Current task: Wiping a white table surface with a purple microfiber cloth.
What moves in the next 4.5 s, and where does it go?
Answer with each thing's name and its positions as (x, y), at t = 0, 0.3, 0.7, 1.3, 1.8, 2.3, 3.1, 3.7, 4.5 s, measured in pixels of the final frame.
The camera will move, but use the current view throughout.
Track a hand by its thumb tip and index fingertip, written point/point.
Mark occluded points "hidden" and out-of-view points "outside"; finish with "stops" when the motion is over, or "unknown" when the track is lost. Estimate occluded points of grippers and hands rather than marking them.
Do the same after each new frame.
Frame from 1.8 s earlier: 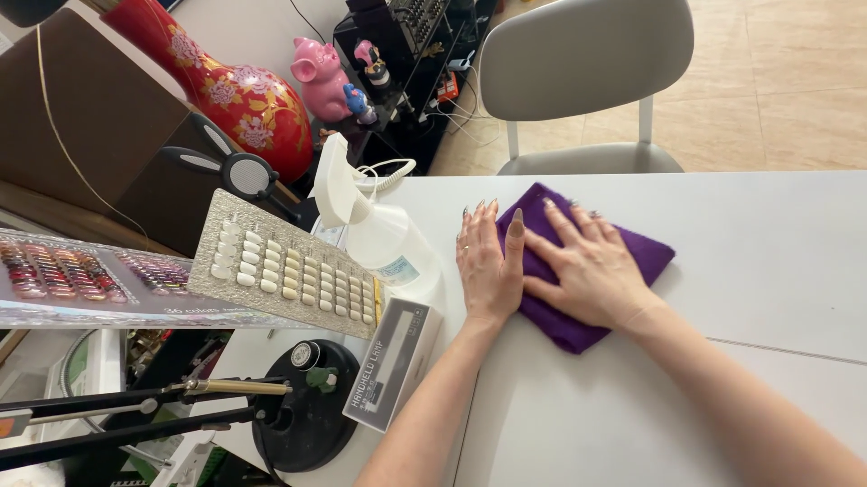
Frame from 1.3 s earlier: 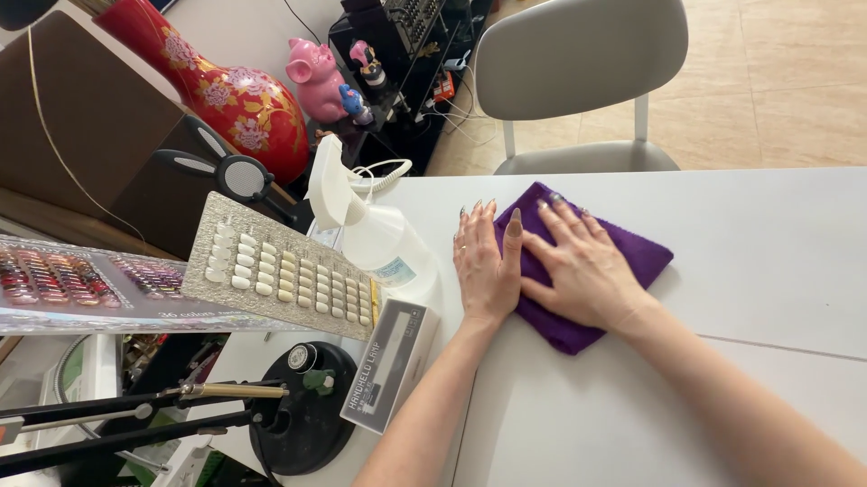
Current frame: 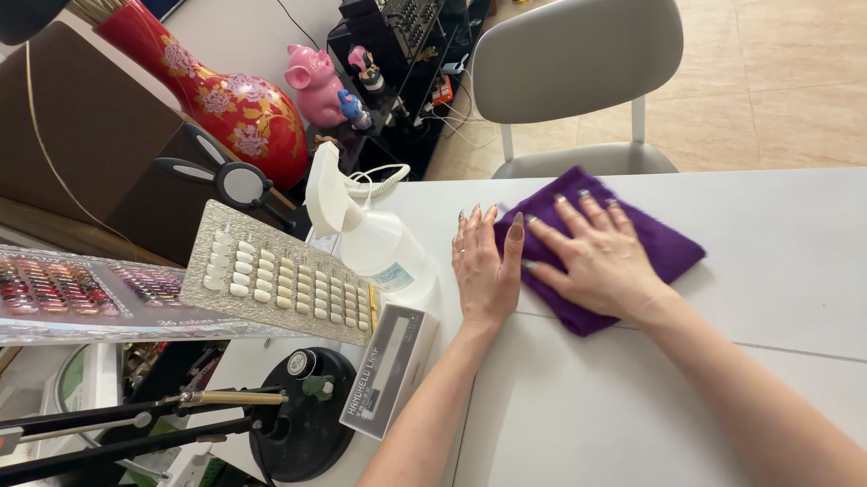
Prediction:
purple microfiber cloth: (593, 249) (583, 252) (569, 268) (590, 249) (591, 249) (542, 274) (527, 288) (519, 266) (523, 275)
left hand: (519, 229)/(491, 208) (519, 229)/(490, 209) (520, 230)/(491, 209) (522, 229)/(495, 209) (524, 229)/(496, 209) (546, 243)/(515, 213) (588, 296)/(523, 226) (570, 262)/(511, 205) (559, 313)/(538, 223)
right hand: (536, 268)/(534, 216) (532, 265)/(536, 218) (517, 286)/(520, 233) (534, 259)/(551, 201) (537, 260)/(552, 202) (556, 219)/(547, 190) (568, 219)/(577, 185) (555, 241)/(558, 207) (568, 229)/(565, 200)

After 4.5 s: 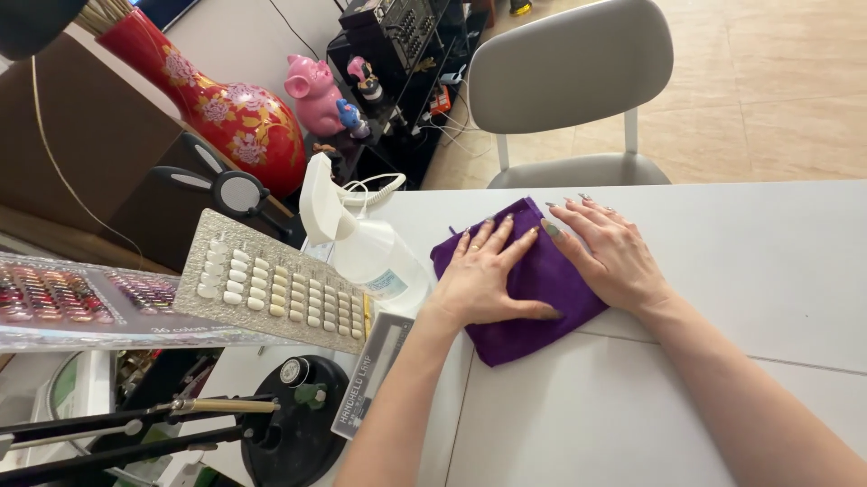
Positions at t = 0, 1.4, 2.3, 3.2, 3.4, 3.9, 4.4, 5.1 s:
purple microfiber cloth: (516, 280) (509, 282) (521, 287) (522, 293) (507, 262) (498, 250) (505, 258) (526, 283)
left hand: (552, 318)/(531, 229) (558, 263)/(526, 216) (571, 270)/(534, 218) (575, 277)/(533, 226) (550, 239)/(510, 202) (544, 229)/(501, 193) (545, 238)/(508, 200) (577, 275)/(533, 216)
right hand: (559, 235)/(557, 206) (560, 230)/(558, 201) (562, 230)/(558, 201) (558, 232)/(557, 200) (547, 240)/(552, 206) (541, 255)/(540, 209) (545, 245)/(546, 204) (543, 255)/(547, 191)

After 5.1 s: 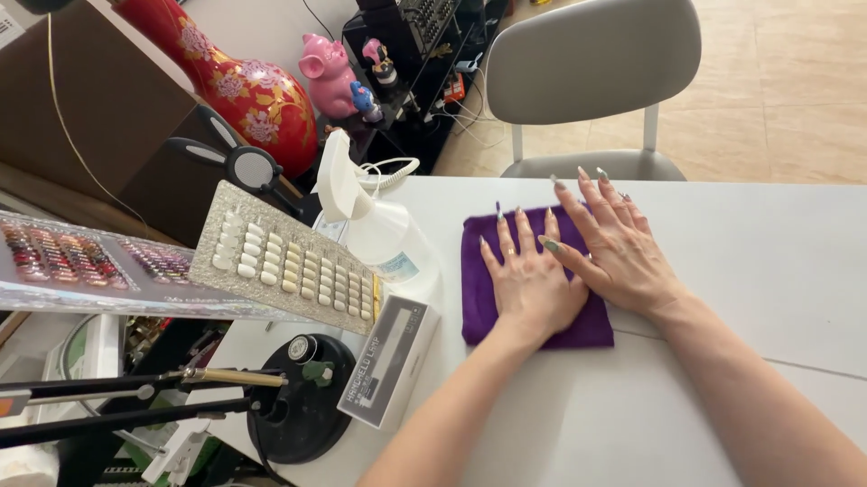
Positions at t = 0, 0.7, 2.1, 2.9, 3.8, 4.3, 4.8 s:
purple microfiber cloth: (535, 277) (523, 264) (530, 270) (532, 263) (528, 259) (526, 241) (524, 245)
left hand: (587, 272)/(545, 211) (570, 252)/(526, 205) (583, 258)/(532, 207) (586, 246)/(534, 199) (582, 239)/(533, 196) (576, 226)/(530, 184) (576, 232)/(543, 184)
right hand: (555, 249)/(562, 186) (556, 242)/(575, 170) (555, 245)/(567, 177) stops

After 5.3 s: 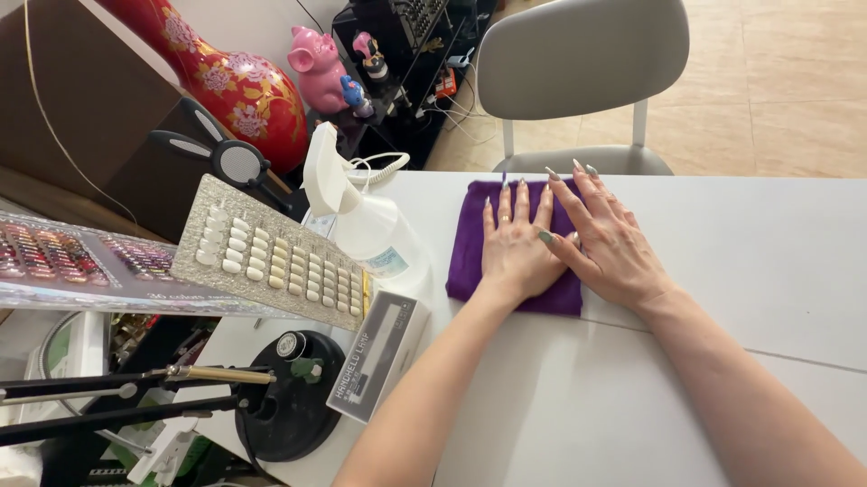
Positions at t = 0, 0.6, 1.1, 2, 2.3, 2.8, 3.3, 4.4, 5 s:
purple microfiber cloth: (518, 246) (519, 272) (520, 270) (519, 253) (518, 243) (520, 247) (519, 246) (510, 249) (513, 265)
left hand: (572, 240)/(545, 183) (581, 267)/(548, 207) (581, 264)/(544, 203) (572, 238)/(528, 191) (571, 229)/(530, 182) (574, 234)/(531, 185) (572, 232)/(531, 183) (561, 234)/(519, 188) (566, 254)/(526, 201)

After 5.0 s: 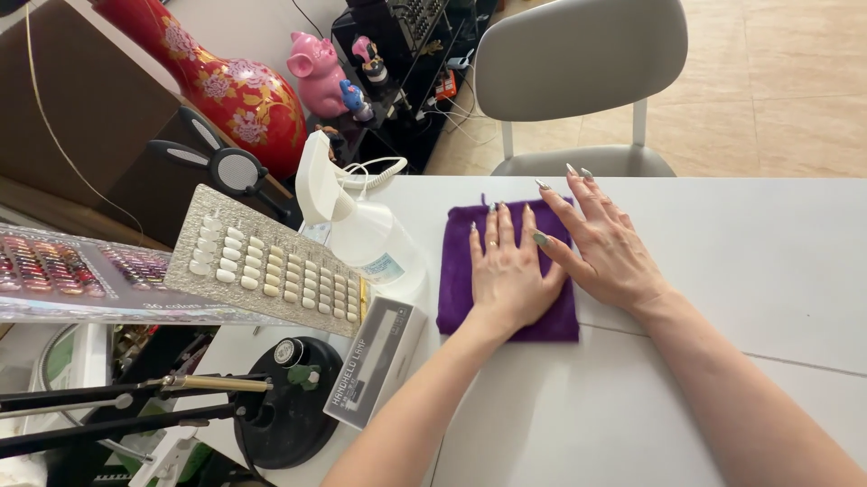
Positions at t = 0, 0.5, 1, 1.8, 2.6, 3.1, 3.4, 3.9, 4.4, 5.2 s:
purple microfiber cloth: (509, 269) (509, 258) (502, 252) (514, 253) (522, 263) (531, 277) (496, 249) (504, 254) (519, 264) (496, 242)
left hand: (562, 258)/(522, 205) (558, 245)/(521, 197) (546, 234)/(508, 191) (565, 237)/(524, 189) (573, 251)/(529, 198) (583, 274)/(545, 205) (546, 231)/(502, 189) (554, 233)/(505, 194) (566, 248)/(521, 201) (549, 227)/(506, 185)
right hand: (543, 241)/(547, 188) (544, 240)/(548, 188) (545, 239)/(549, 188) (546, 240)/(551, 186) (543, 240)/(547, 192) (547, 242)/(545, 195) (547, 238)/(548, 192) (551, 233)/(552, 187) (549, 233)/(552, 184) (556, 229)/(553, 187)

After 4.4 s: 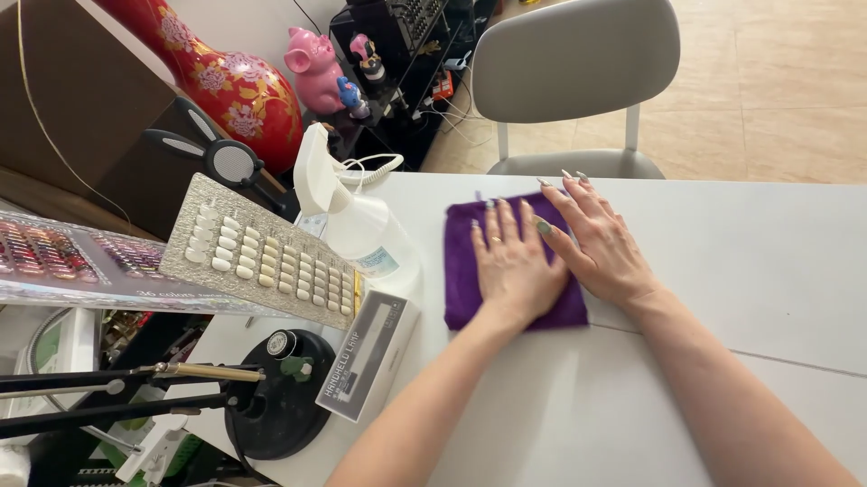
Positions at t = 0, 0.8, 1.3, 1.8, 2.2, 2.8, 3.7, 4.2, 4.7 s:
purple microfiber cloth: (515, 262) (493, 240) (497, 243) (505, 251) (506, 245) (520, 266) (507, 249) (516, 259) (511, 258)
left hand: (561, 247)/(518, 200) (545, 227)/(504, 184) (550, 227)/(504, 185) (556, 233)/(510, 191) (558, 228)/(515, 186) (573, 254)/(527, 204) (558, 235)/(514, 189) (569, 246)/(525, 197) (561, 244)/(521, 197)

